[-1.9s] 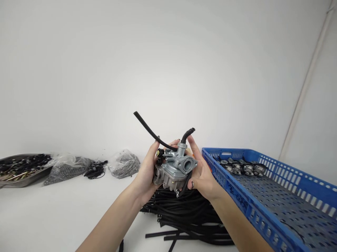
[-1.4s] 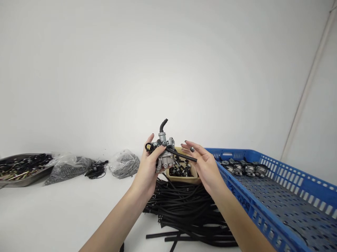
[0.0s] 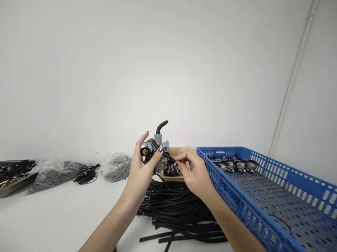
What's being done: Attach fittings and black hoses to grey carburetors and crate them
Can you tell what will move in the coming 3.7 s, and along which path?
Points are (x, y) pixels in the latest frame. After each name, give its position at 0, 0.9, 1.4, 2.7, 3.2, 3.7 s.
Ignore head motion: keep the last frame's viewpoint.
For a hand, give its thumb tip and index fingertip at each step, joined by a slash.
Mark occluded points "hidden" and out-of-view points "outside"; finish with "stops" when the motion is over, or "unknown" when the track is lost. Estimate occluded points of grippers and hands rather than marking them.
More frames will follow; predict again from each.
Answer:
grey carburetor with black hose attached: (157, 153) (163, 158) (164, 160) hidden (220, 168) (221, 169)
left hand: (163, 146)/(150, 132) (163, 145)/(160, 140) (156, 152)/(148, 131) (47, 132)/(70, 112) (54, 130)/(68, 116) (58, 134)/(74, 124)
right hand: (178, 161)/(176, 164) (169, 164)/(172, 143) (164, 177)/(175, 144) unknown

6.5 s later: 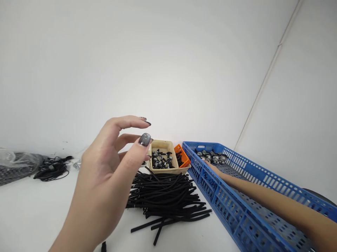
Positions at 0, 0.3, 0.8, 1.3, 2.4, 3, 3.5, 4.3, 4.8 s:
grey metal carburetor: hidden hidden hidden hidden hidden (107, 195) (72, 195) (159, 138) (164, 134)
metal cap fitting with black rubber elbow: (104, 247) (104, 247) (104, 247) (104, 247) (104, 247) outside outside (175, 135) (177, 139)
left hand: (144, 137)/(148, 131) (144, 137)/(150, 131) (157, 135)/(155, 130) (161, 131)/(156, 127) (140, 140)/(150, 134) (128, 167)/(126, 161) (87, 199)/(76, 185) (153, 135)/(153, 132) (146, 129)/(153, 124)

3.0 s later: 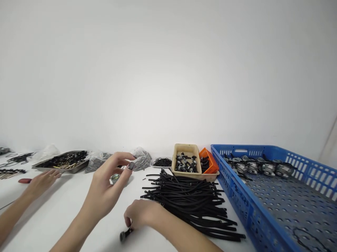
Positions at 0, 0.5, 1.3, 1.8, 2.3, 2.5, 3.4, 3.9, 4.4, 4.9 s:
grey metal carburetor: (115, 179) (120, 180) (155, 144) (158, 140) (174, 133) (173, 135) (172, 146) (166, 144) (162, 143) (161, 142)
metal cap fitting with black rubber elbow: (126, 235) (130, 223) (177, 139) (165, 143) (191, 142) (192, 140) (198, 142) (189, 137) (188, 139) (189, 141)
left hand: (129, 164)/(132, 160) (127, 184)/(123, 174) (152, 141)/(154, 139) (149, 137)/(156, 131) unknown
right hand: (133, 231)/(129, 232) (137, 218)/(133, 220) (180, 138)/(181, 137) (166, 143)/(165, 144) (194, 133)/(194, 134) (196, 131)/(195, 132) (211, 130)/(199, 129) (202, 131)/(194, 131) (187, 136)/(186, 136) (189, 138)/(189, 138)

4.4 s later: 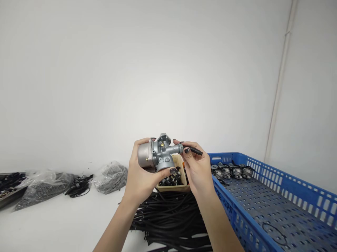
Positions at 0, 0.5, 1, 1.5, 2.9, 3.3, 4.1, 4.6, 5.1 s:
grey metal carburetor: (157, 154) (158, 153) (159, 154) (159, 154) (159, 156) (163, 159) (157, 158) (152, 152) (159, 157)
left hand: (174, 168)/(153, 142) (174, 164)/(158, 143) (176, 169)/(158, 143) (179, 169)/(158, 143) (181, 167)/(155, 142) (184, 173)/(160, 144) (180, 171)/(153, 142) (171, 163)/(149, 141) (175, 172)/(157, 144)
right hand: (184, 146)/(182, 146) (186, 148)/(186, 148) (186, 150)/(186, 149) (187, 148)/(186, 148) (185, 147)/(181, 143) (202, 144)/(196, 140) (198, 143)/(192, 142) (193, 147)/(194, 161) (202, 143)/(201, 159)

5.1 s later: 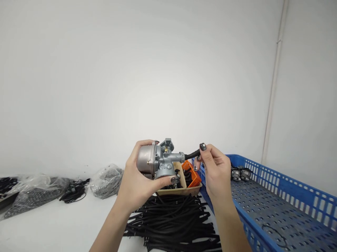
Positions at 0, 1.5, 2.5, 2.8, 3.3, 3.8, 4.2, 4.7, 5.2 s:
grey metal carburetor: (158, 160) (153, 155) (159, 160) (156, 157) (163, 161) (168, 161) (164, 178) (163, 176) (166, 179)
metal cap fitting with black rubber elbow: (191, 155) (185, 152) (189, 159) (190, 155) (188, 149) (190, 146) (184, 151) (181, 148) (182, 148)
left hand: (174, 175)/(155, 147) (167, 165)/(152, 145) (175, 177)/(155, 147) (174, 167)/(153, 144) (149, 142)/(165, 150) (152, 149)/(162, 149) (171, 207)/(149, 173) (168, 191)/(142, 187) (173, 181)/(171, 192)
right hand: (201, 146)/(200, 161) (193, 148)/(202, 167) (179, 158)/(176, 158) (183, 157)/(181, 146) (188, 148)/(184, 147) (188, 144)/(190, 155) (182, 147)/(178, 156) (178, 152)/(174, 156) (177, 154)/(175, 153)

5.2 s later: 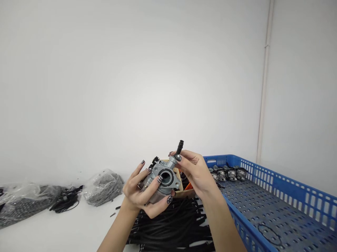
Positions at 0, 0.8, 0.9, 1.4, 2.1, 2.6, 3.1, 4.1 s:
grey metal carburetor: (163, 182) (179, 173) (180, 173) (169, 183) (172, 184) (126, 159) (107, 161) (120, 161)
metal cap fitting with black rubber elbow: (178, 150) (184, 145) (184, 145) (176, 153) (180, 154) (112, 139) (85, 147) (103, 145)
left hand: (170, 184)/(168, 195) (168, 191)/(159, 171) (163, 169)/(155, 153) (163, 157)/(172, 159) (166, 158)/(177, 164) (109, 152)/(122, 149) (94, 158)/(102, 152) (112, 157)/(118, 153)
right hand: (173, 157)/(171, 156) (181, 153)/(179, 147) (181, 153)/(179, 146) (174, 159)/(171, 154) (178, 155)/(174, 154) (167, 166)/(164, 169) (162, 219)/(160, 215) (199, 144)/(202, 141)

